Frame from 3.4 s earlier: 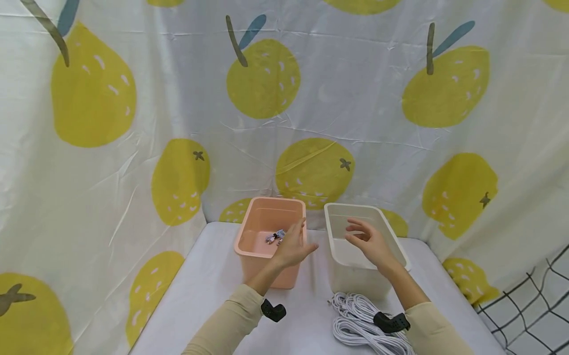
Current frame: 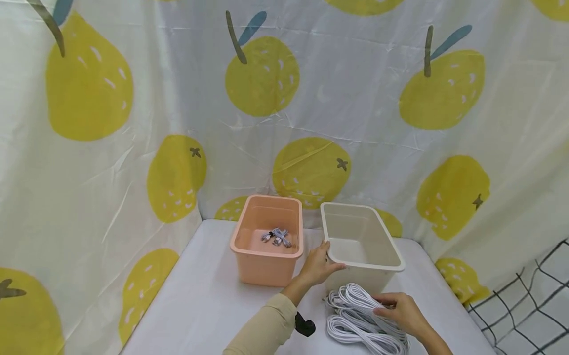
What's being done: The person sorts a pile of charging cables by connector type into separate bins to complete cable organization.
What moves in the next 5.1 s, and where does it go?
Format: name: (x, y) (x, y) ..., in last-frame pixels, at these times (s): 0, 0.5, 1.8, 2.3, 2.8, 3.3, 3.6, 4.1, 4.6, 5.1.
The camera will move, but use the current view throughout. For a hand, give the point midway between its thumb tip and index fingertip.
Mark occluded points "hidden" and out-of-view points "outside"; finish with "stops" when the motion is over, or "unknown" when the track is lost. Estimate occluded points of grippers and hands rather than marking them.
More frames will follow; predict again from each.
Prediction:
coiled white charging cable: (368, 303) (370, 299) (379, 240) (370, 222) (362, 216) (367, 212) (355, 252) stops
right hand: (378, 307) (381, 303) (395, 248) (385, 229) (376, 223) (381, 215) (377, 217) (374, 223) (370, 226) (368, 227)

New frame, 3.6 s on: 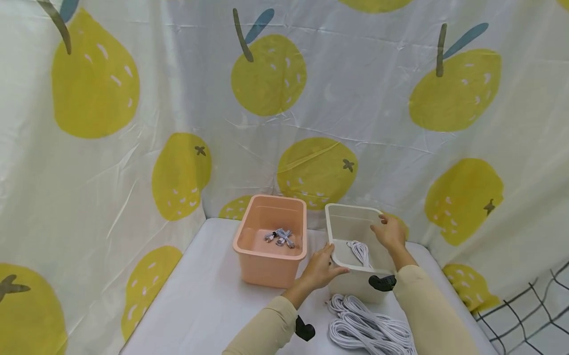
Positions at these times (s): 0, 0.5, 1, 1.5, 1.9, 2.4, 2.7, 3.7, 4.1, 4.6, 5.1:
right hand: (383, 220) (380, 226) (376, 229) (373, 230) (375, 240) (376, 255) (375, 265) (375, 313) (382, 326) stops

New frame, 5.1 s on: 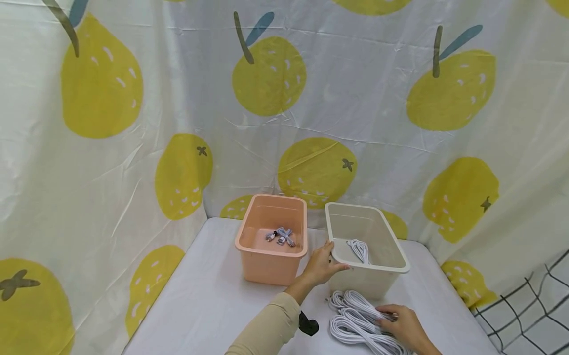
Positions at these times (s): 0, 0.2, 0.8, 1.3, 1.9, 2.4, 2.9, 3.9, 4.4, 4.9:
coiled white charging cable: (368, 309) (369, 306) (372, 299) (375, 290) (382, 273) (385, 249) (379, 236) (365, 216) (342, 249) (342, 249)
right hand: (383, 318) (385, 316) (388, 309) (393, 302) (402, 285) (403, 260) (398, 245) (378, 225) (380, 219) (376, 220)

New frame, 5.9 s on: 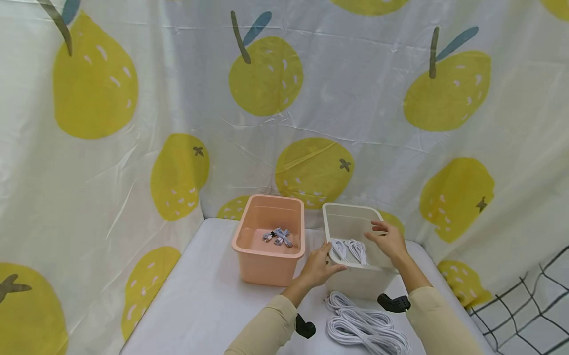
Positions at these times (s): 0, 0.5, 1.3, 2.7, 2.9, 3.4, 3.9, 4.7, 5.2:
coiled white charging cable: (365, 334) (365, 334) (365, 334) (362, 331) (362, 332) (362, 330) (365, 320) (373, 296) (377, 271)
right hand: (374, 227) (378, 234) (379, 260) (368, 342) (371, 344) (371, 339) (378, 329) (387, 305) (393, 282)

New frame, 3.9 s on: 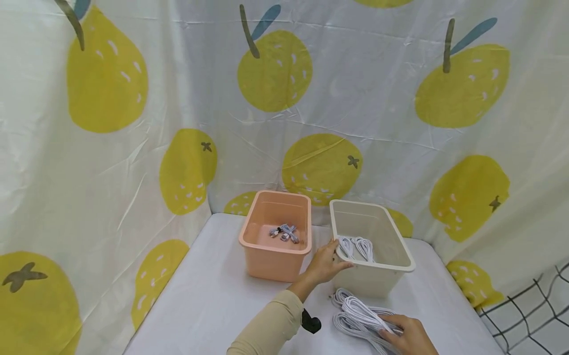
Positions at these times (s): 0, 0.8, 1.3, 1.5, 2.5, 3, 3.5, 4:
coiled white charging cable: (372, 318) (380, 294) (385, 269) (386, 262) (383, 225) (375, 214) (367, 222) (361, 245)
right hand: (384, 327) (395, 304) (401, 281) (401, 274) (397, 236) (386, 223) (385, 220) (381, 227)

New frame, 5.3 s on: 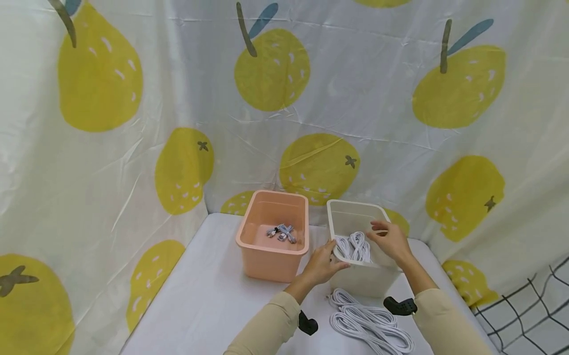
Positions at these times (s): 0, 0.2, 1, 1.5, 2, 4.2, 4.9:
coiled white charging cable: (370, 334) (370, 334) (370, 334) (370, 334) (370, 334) (361, 332) (368, 317)
right hand: (375, 229) (376, 232) (378, 246) (378, 262) (375, 290) (368, 338) (378, 321)

